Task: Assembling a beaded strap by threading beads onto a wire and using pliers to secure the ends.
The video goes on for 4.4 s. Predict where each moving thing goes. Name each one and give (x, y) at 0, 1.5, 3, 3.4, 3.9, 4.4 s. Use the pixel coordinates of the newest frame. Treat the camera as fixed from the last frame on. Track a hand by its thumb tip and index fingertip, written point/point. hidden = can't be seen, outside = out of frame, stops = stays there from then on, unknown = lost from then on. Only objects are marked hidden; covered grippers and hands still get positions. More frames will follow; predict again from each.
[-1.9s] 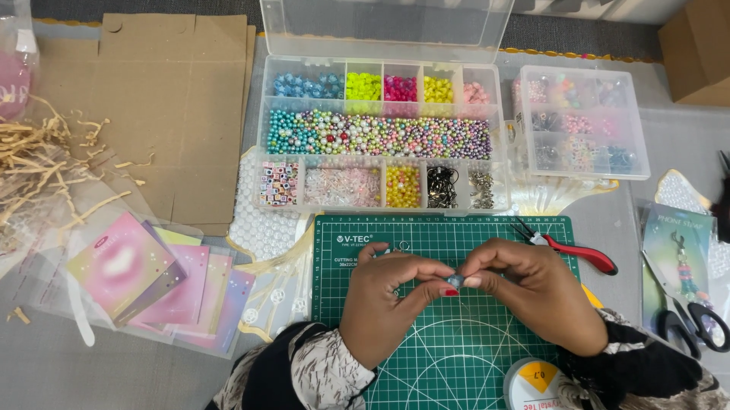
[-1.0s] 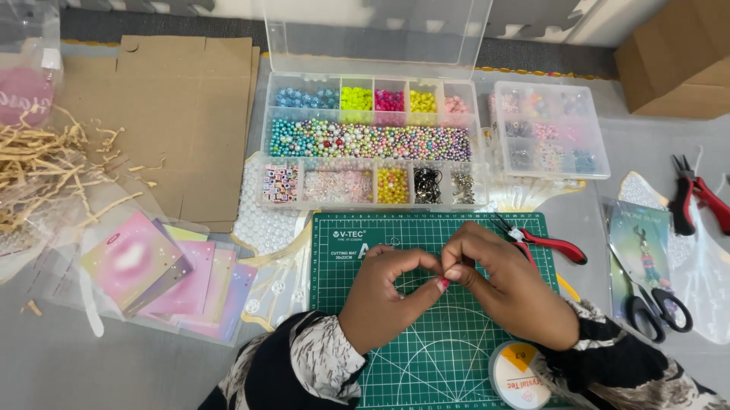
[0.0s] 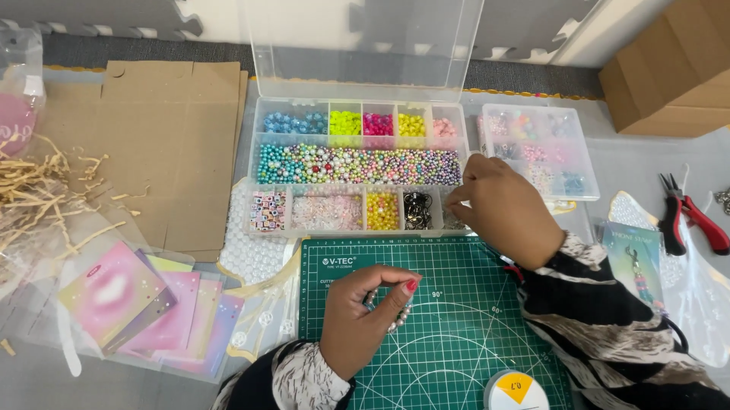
beaded strand with pearl and blue beads: (399, 317) (381, 324) (386, 327) (389, 329) (388, 323) (388, 319)
left hand: (412, 282)/(421, 280) (427, 306)/(432, 312) (433, 307)/(438, 313) (437, 307)/(440, 312) (432, 301)/(439, 304) (434, 304)/(441, 296)
right hand: (452, 207)/(453, 209) (434, 290)/(420, 290) (439, 302)/(425, 295) (442, 304)/(428, 300) (443, 299)/(442, 304) (449, 297)/(444, 295)

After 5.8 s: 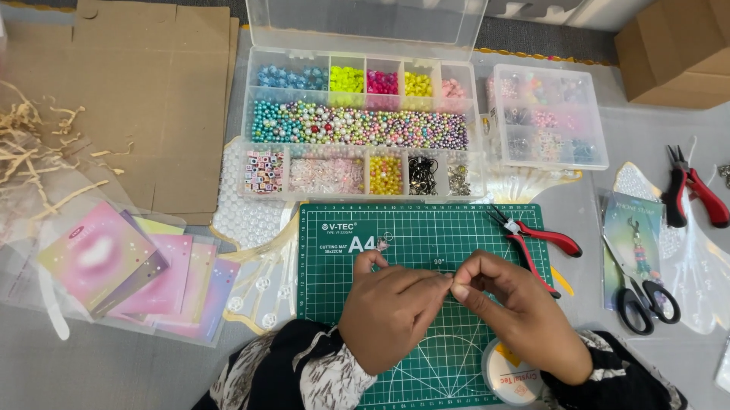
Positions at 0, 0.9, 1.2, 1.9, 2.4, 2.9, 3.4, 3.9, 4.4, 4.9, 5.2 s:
beaded strand with pearl and blue beads: (384, 243) (399, 300) (402, 304) (406, 303) (409, 302) (405, 301) (408, 297) (417, 300) (420, 297) (407, 299) (413, 304)
left hand: (448, 288)/(451, 282) (454, 292)/(453, 298) (455, 302)/(455, 300) (457, 297)/(459, 298) (458, 299)/(460, 302) (457, 292)/(460, 294) (454, 281)/(461, 277) (465, 300)/(459, 292) (463, 296)/(465, 294) (453, 283)/(454, 287) (462, 298)/(459, 302)
right hand: (458, 284)/(456, 297) (457, 299)/(457, 305) (461, 296)/(460, 306) (467, 289)/(464, 298) (467, 294)/(462, 293) (471, 280)/(470, 282) (484, 276)/(478, 281) (488, 283)/(482, 286) (474, 289)/(470, 287) (463, 282)/(464, 281) (483, 270)/(476, 279)

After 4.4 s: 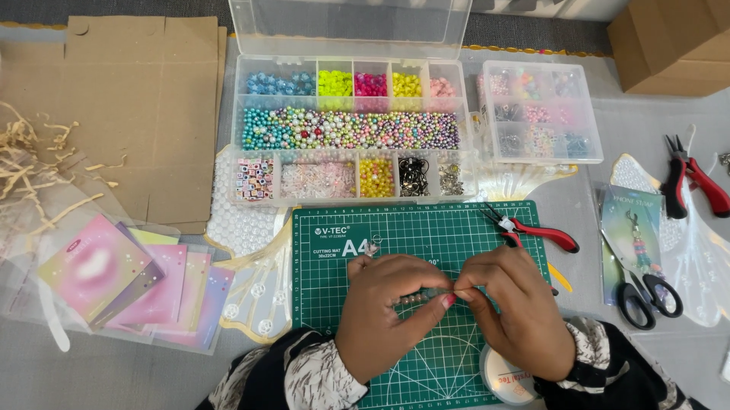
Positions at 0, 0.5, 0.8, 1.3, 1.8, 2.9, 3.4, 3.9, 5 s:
beaded strand with pearl and blue beads: (411, 298) (399, 300) (405, 305) (428, 326) (381, 264) (396, 307) (399, 304) (420, 307) (406, 310)
left hand: (453, 296)/(455, 294) (443, 283)/(445, 287) (452, 298)/(451, 302) (449, 291)/(461, 292) (445, 295)/(459, 279) (444, 290)/(438, 294) (445, 284)/(441, 272) (439, 278)/(447, 273) (450, 294)/(451, 287)
right hand: (465, 288)/(461, 287) (455, 281)/(456, 281) (474, 269)/(468, 278) (476, 270)/(470, 277) (455, 280)/(454, 288) (449, 285)/(450, 296) (449, 284)/(451, 296) (451, 276)/(453, 295) (463, 280)/(462, 300)

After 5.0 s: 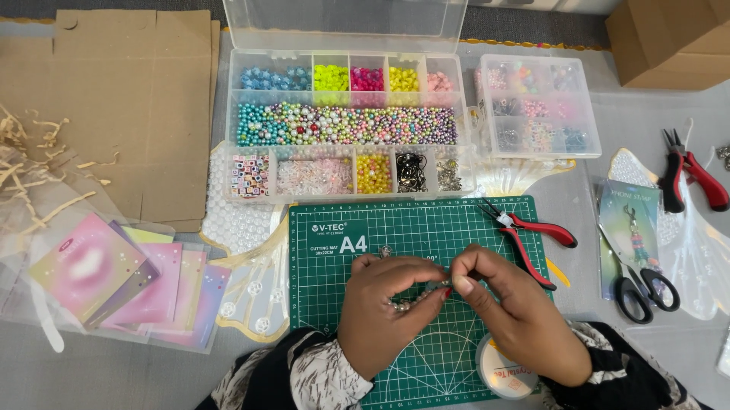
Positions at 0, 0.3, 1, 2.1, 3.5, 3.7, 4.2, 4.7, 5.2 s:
beaded strand with pearl and blue beads: (404, 306) (404, 306) (408, 306) (431, 304) (408, 308) (403, 312) (436, 321) (447, 342) (434, 334)
left hand: (448, 289)/(449, 283) (442, 293)/(448, 280) (448, 296)/(450, 279) (453, 308)/(452, 292) (454, 304)/(455, 276) (450, 297)/(455, 295) (450, 297)/(461, 297) (473, 321)/(481, 321) (460, 312)/(470, 301)
right hand: (461, 276)/(459, 295) (460, 278)/(458, 297) (465, 276)/(465, 293) (467, 277)/(467, 294) (468, 288)/(470, 305) (465, 287)/(467, 303) (488, 289)/(469, 275) (484, 311)/(476, 310) (481, 291)/(480, 295)

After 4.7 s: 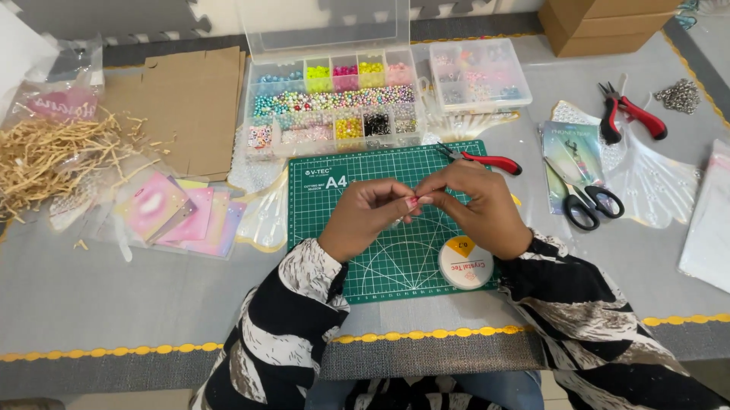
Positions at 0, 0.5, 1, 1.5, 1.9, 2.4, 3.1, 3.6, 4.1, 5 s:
beaded strand with pearl and blue beads: (398, 221) (393, 224) (378, 213) (383, 215) (375, 199) (380, 201) (374, 203) (372, 203) (365, 191) (357, 194)
left hand: (415, 201)/(422, 202) (408, 201)/(419, 197) (404, 199)/(407, 184) (403, 200)/(407, 193) (397, 196)/(404, 190) (406, 203)/(412, 198) (410, 212)/(417, 200) (407, 212)/(419, 204) (407, 214)/(417, 192) (414, 207)/(420, 201)
right hand: (424, 194)/(415, 190) (425, 186)/(424, 188) (418, 187)/(414, 190) (415, 190)/(412, 196) (430, 181)/(418, 166) (417, 195)/(409, 190) (425, 194)/(414, 191) (424, 202)/(415, 194) (427, 198)/(416, 194) (423, 202)/(420, 197)

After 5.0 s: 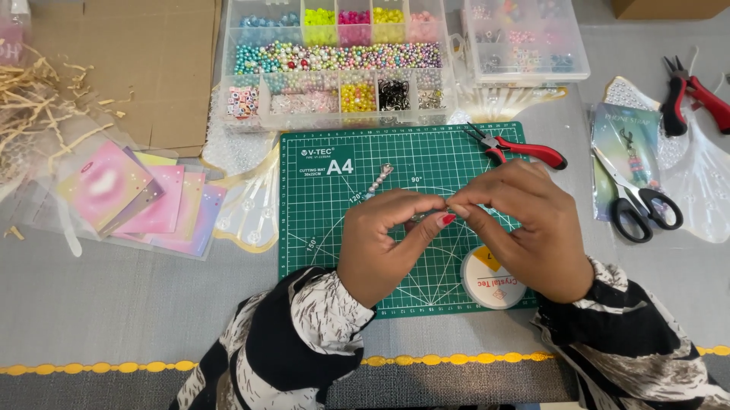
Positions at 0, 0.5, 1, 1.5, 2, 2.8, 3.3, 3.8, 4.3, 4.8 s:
beaded strand with pearl and blue beads: (371, 191) (371, 191) (372, 191) (383, 188) (386, 195) (384, 193) (399, 221) (406, 224) (422, 224) (440, 214)
left hand: (446, 216)/(452, 207) (443, 215)/(450, 205) (444, 219)/(450, 210) (444, 223)/(448, 224) (437, 223)/(458, 212) (452, 221)/(457, 221) (347, 168)/(346, 155) (387, 174)/(389, 169) (420, 186)/(427, 174) (438, 205)/(440, 197)
right hand: (456, 207)/(453, 201) (450, 209)/(449, 201) (454, 212)/(452, 207) (460, 221)/(456, 218) (471, 212)/(462, 216) (472, 208)/(471, 210) (454, 214)/(448, 216) (460, 198)/(456, 200) (470, 187)/(462, 190) (464, 206)/(458, 202)

